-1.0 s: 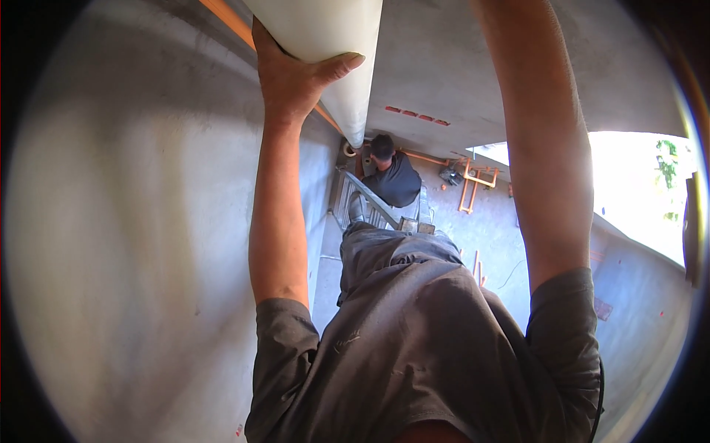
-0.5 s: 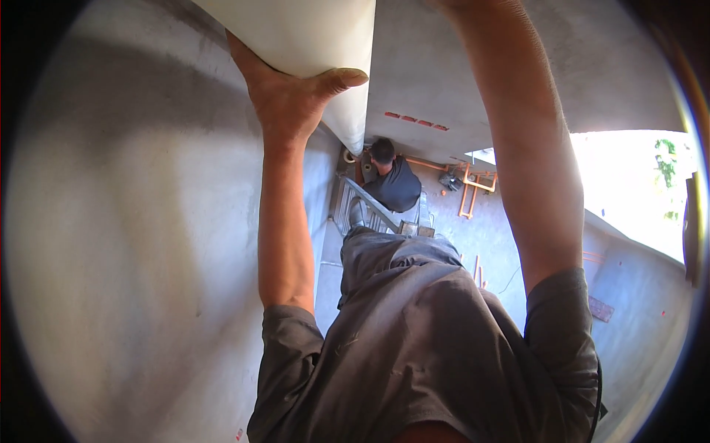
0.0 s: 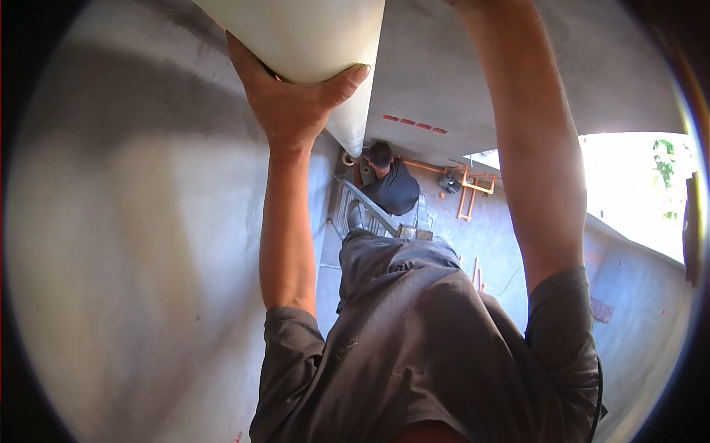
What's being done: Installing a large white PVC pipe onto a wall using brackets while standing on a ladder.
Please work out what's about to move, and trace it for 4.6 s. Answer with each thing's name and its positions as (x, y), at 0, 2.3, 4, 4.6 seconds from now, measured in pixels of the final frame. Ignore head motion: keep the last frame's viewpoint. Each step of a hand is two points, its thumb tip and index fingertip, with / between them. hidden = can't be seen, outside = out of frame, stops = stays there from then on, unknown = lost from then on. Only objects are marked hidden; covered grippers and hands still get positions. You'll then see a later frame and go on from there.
large white PVC pipe: (327, 53) (283, 84) (275, 81) (277, 87)
left hand: (366, 66)/(273, 23) (344, 99)/(209, 41) (291, 95)/(259, 67) (298, 106)/(259, 71)

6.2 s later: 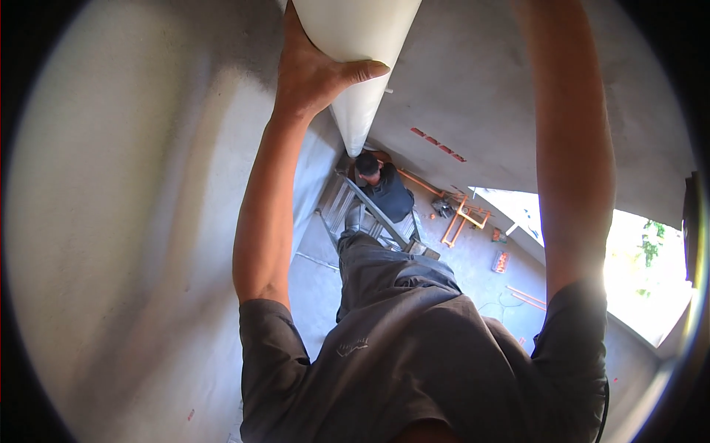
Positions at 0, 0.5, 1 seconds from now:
large white PVC pipe: (355, 47) (378, 71) outside
left hand: (397, 61)/outside (419, 44)/outside outside

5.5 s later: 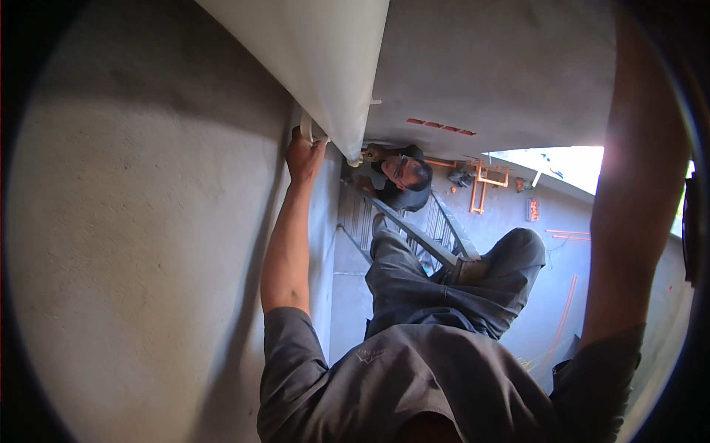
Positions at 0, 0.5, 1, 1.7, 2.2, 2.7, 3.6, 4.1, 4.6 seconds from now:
large white PVC pipe: (331, 72) (321, 96) (318, 103) (280, 58) (297, 67) stops
white plastic pipe clamp: (309, 131) (307, 139) (303, 139) (323, 129) (341, 112) stops
left hand: (319, 138)/(308, 130) (313, 139)/(304, 134) (308, 140)/(299, 135) (329, 129)/(331, 126) (330, 131)/(331, 129) (343, 129)/(340, 122) (344, 120)/(350, 118) stops

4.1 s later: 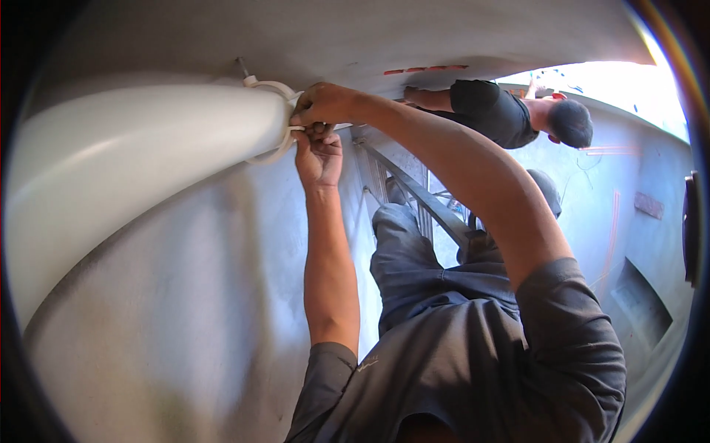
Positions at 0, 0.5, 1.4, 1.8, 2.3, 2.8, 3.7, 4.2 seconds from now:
white plastic pipe clamp: (286, 122) (286, 119) (288, 119) (289, 119) (291, 120) (289, 120) (276, 125) (267, 127)
left hand: (291, 134)/(305, 125) (293, 133)/(304, 123) (293, 133)/(303, 117) (294, 132)/(304, 117) (296, 131)/(304, 117) (294, 131)/(303, 118) (282, 123)/(288, 121) (269, 131)/(272, 127)
right hand: (293, 124)/(299, 124) (291, 124)/(298, 125) (295, 119)/(298, 122) (294, 121)/(299, 122) (295, 118)/(300, 122) (291, 119)/(298, 121) (346, 107)/(359, 104) (358, 108)/(373, 113)

